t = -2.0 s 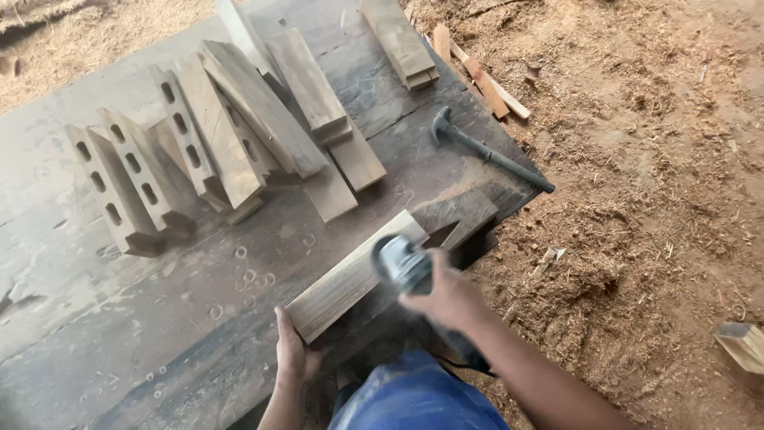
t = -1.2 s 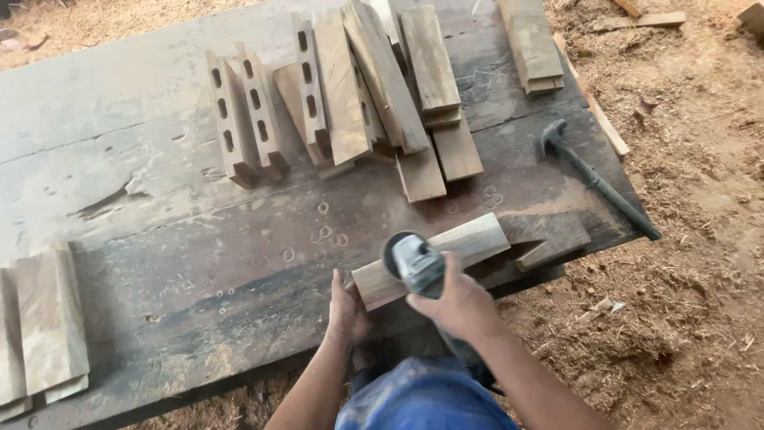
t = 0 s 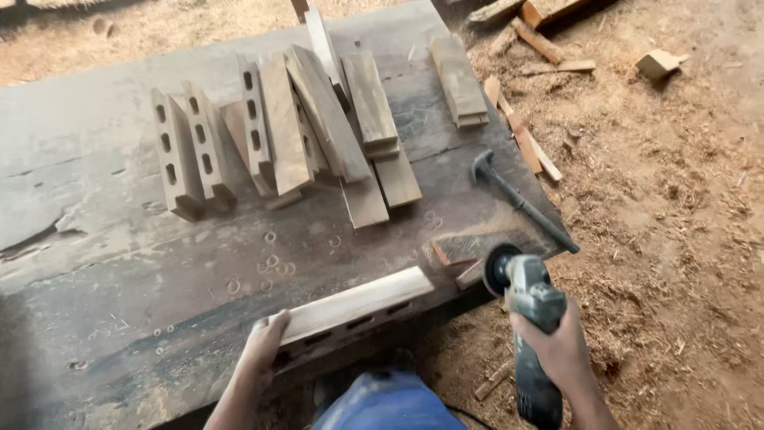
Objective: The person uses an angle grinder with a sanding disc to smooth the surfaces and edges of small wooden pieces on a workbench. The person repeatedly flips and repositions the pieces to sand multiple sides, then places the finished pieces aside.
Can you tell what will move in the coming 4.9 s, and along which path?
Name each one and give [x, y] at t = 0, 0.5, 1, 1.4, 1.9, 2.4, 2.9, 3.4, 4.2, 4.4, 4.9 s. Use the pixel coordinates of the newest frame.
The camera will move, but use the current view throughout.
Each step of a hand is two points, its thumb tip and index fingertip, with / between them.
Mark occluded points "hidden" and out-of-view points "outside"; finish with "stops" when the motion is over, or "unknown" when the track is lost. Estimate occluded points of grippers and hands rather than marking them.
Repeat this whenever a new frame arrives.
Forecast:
angle grinder with sanding disc: [534, 320] [527, 336] [477, 309] [442, 307] [360, 328] [366, 329] [438, 310] [485, 303] [408, 319] [358, 328] [435, 309]
wooden piece with three mortise slots: [352, 313] [372, 288] [376, 288] [381, 294] [386, 287] [385, 285] [382, 291] [389, 287] [382, 291] stops
left hand: [284, 309]/[291, 317] [308, 292]/[315, 307] [331, 333]/[318, 287] [337, 328]/[323, 294] [334, 322]/[318, 291] [329, 321]/[316, 287] [336, 322]/[317, 289] [339, 320]/[321, 285] [337, 322]/[316, 287] [339, 329]/[318, 285] [338, 321]/[319, 286]
right hand: [515, 317]/[542, 296] [508, 340]/[538, 323] [455, 315]/[485, 267] [420, 312]/[451, 261] [337, 342]/[367, 281] [345, 347]/[373, 286] [415, 319]/[449, 270] [456, 304]/[497, 266] [384, 327]/[422, 275] [339, 347]/[371, 289] [411, 321]/[446, 274]

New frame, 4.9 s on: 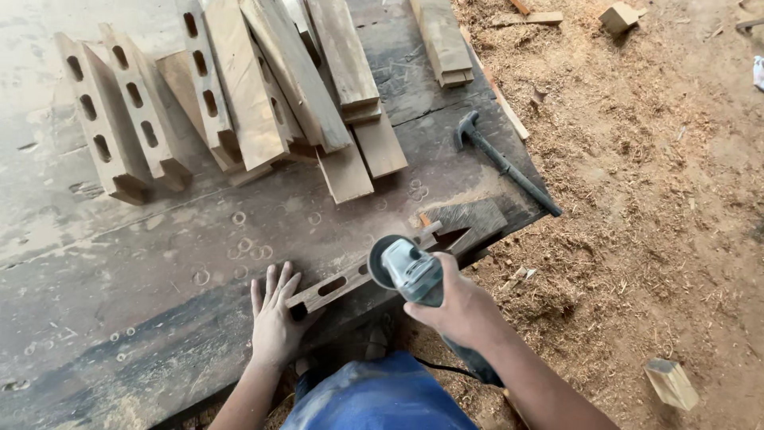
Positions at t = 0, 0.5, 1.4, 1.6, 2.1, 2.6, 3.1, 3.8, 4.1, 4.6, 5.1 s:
angle grinder with sanding disc: [430, 296] [525, 279] [379, 335] [453, 300] [584, 277] [525, 298] [468, 289] [457, 286] stops
wooden piece with three mortise slots: [364, 270] [376, 277] [368, 278] [366, 283] [349, 277] [318, 293] [327, 295] stops
left hand: [319, 309]/[295, 274] [326, 318]/[306, 279] [299, 315]/[296, 292] [294, 317]/[295, 293] [299, 321]/[281, 282] [370, 282]/[360, 254] [378, 300]/[360, 270] stops
right hand: [407, 311]/[437, 258] [494, 268]/[538, 237] [361, 363]/[373, 285] [426, 320]/[442, 261] [583, 267]/[586, 244] [520, 299]/[510, 261] [447, 301]/[479, 247] [434, 298]/[465, 242] stops

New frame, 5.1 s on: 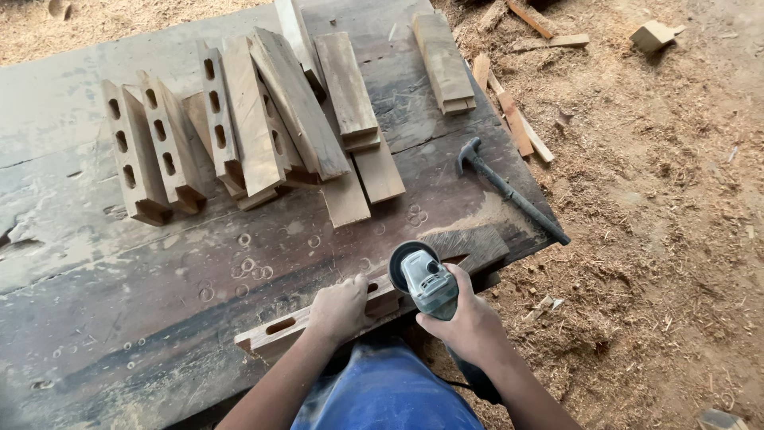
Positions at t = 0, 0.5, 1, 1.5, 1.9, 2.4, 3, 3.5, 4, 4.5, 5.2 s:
angle grinder with sanding disc: [442, 308] [474, 314] [452, 324] [451, 326] [452, 326] [459, 324] [472, 319] [471, 325] [445, 318] [440, 318] [466, 351]
left hand: [373, 323]/[357, 291] [359, 307]/[360, 289] [361, 313]/[361, 276] [358, 317]/[362, 277] [357, 317]/[363, 277] [359, 316]/[363, 277] [357, 311]/[361, 272] [356, 317]/[358, 259] [363, 321]/[353, 263] [361, 325]/[356, 264] [367, 323]/[359, 257]
right hand: [421, 320]/[453, 264] [449, 318]/[491, 266] [431, 340]/[459, 274] [429, 342]/[456, 277] [430, 343]/[457, 278] [439, 340]/[466, 278] [451, 330]/[483, 278] [476, 312]/[450, 308] [446, 294]/[424, 300] [441, 293]/[419, 303] [472, 331]/[446, 331]

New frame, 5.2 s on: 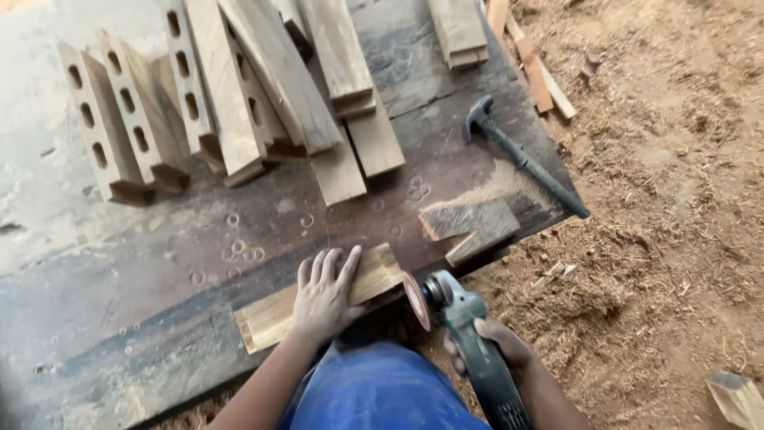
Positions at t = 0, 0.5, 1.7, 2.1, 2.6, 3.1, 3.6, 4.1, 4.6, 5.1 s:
angle grinder with sanding disc: [473, 342] [508, 344] [462, 312] [462, 312] [461, 311] [475, 306] [472, 306] [456, 295] [441, 287] [441, 285]
wooden piece with three mortise slots: [318, 299] [318, 299] [329, 315] [330, 314] [329, 314] [331, 313] [332, 312] [310, 294] stops
left hand: [366, 309]/[357, 240] [398, 316]/[422, 297] [362, 299]/[366, 253] [358, 298]/[365, 252] [360, 300]/[366, 254] [360, 298]/[367, 252] [363, 298]/[367, 250] [374, 294]/[347, 261] [370, 291]/[346, 258] [370, 288]/[346, 256]
right hand: [480, 323]/[451, 318] [521, 328]/[486, 320] [440, 329]/[469, 262] [440, 329]/[470, 261] [439, 328]/[471, 259] [452, 320]/[486, 255] [449, 320]/[480, 257] [432, 312]/[469, 247] [417, 303]/[447, 235] [418, 302]/[448, 234]

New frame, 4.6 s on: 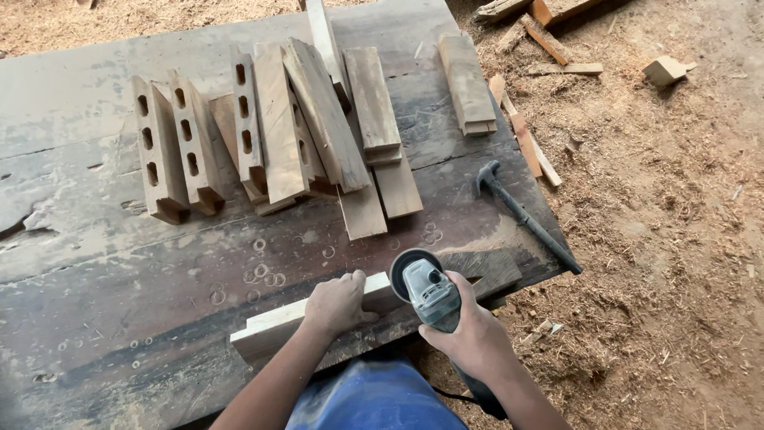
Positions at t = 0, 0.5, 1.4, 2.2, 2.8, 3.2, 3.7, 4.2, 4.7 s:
angle grinder with sanding disc: [445, 318] [445, 315] [459, 316] [482, 326] [469, 325] [475, 338] [435, 321] [427, 320] [427, 320]
wooden piece with three mortise slots: [318, 318] [318, 315] [318, 316] [251, 308] [277, 267] [297, 319] [304, 329] stops
left hand: [376, 320]/[355, 288] [375, 317]/[355, 285] [377, 316]/[356, 285] [233, 305]/[229, 307] [323, 289]/[299, 231] [346, 326]/[328, 275] [360, 324]/[344, 301] stops
right hand: [423, 331]/[452, 270] [423, 330]/[452, 269] [436, 326]/[472, 270] [460, 337]/[500, 294] [446, 340]/[484, 293] [449, 349]/[488, 298] [413, 336]/[448, 275] [406, 335]/[439, 273] [406, 336]/[434, 275]

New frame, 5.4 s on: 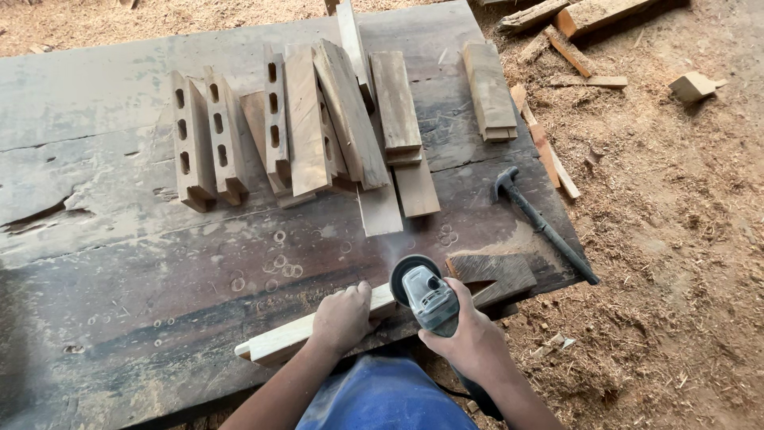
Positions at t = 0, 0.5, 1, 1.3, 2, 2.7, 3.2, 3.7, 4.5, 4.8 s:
angle grinder with sanding disc: [443, 321] [449, 317] [442, 320] [477, 328] [458, 339] [459, 340] [476, 338] [492, 330] [450, 329] [448, 327]
wooden piece with three mortise slots: [319, 326] [319, 324] [317, 328] [320, 339] [328, 340] [328, 340] [331, 341] [325, 342] [327, 319] [326, 320]
left hand: [375, 322]/[361, 295] [377, 321]/[362, 298] [376, 323]/[361, 298] [371, 319]/[368, 291] [369, 330]/[370, 289] [370, 330]/[371, 290] [369, 333]/[371, 290] [366, 332]/[367, 304] [371, 331]/[366, 275] [372, 332]/[366, 274]
right hand: [422, 335]/[453, 275] [430, 333]/[465, 276] [423, 334]/[453, 277] [452, 334]/[492, 281] [437, 358]/[464, 292] [441, 355]/[462, 291] [453, 350]/[482, 286] [467, 333]/[501, 280] [450, 301]/[427, 312] [445, 303]/[425, 313]

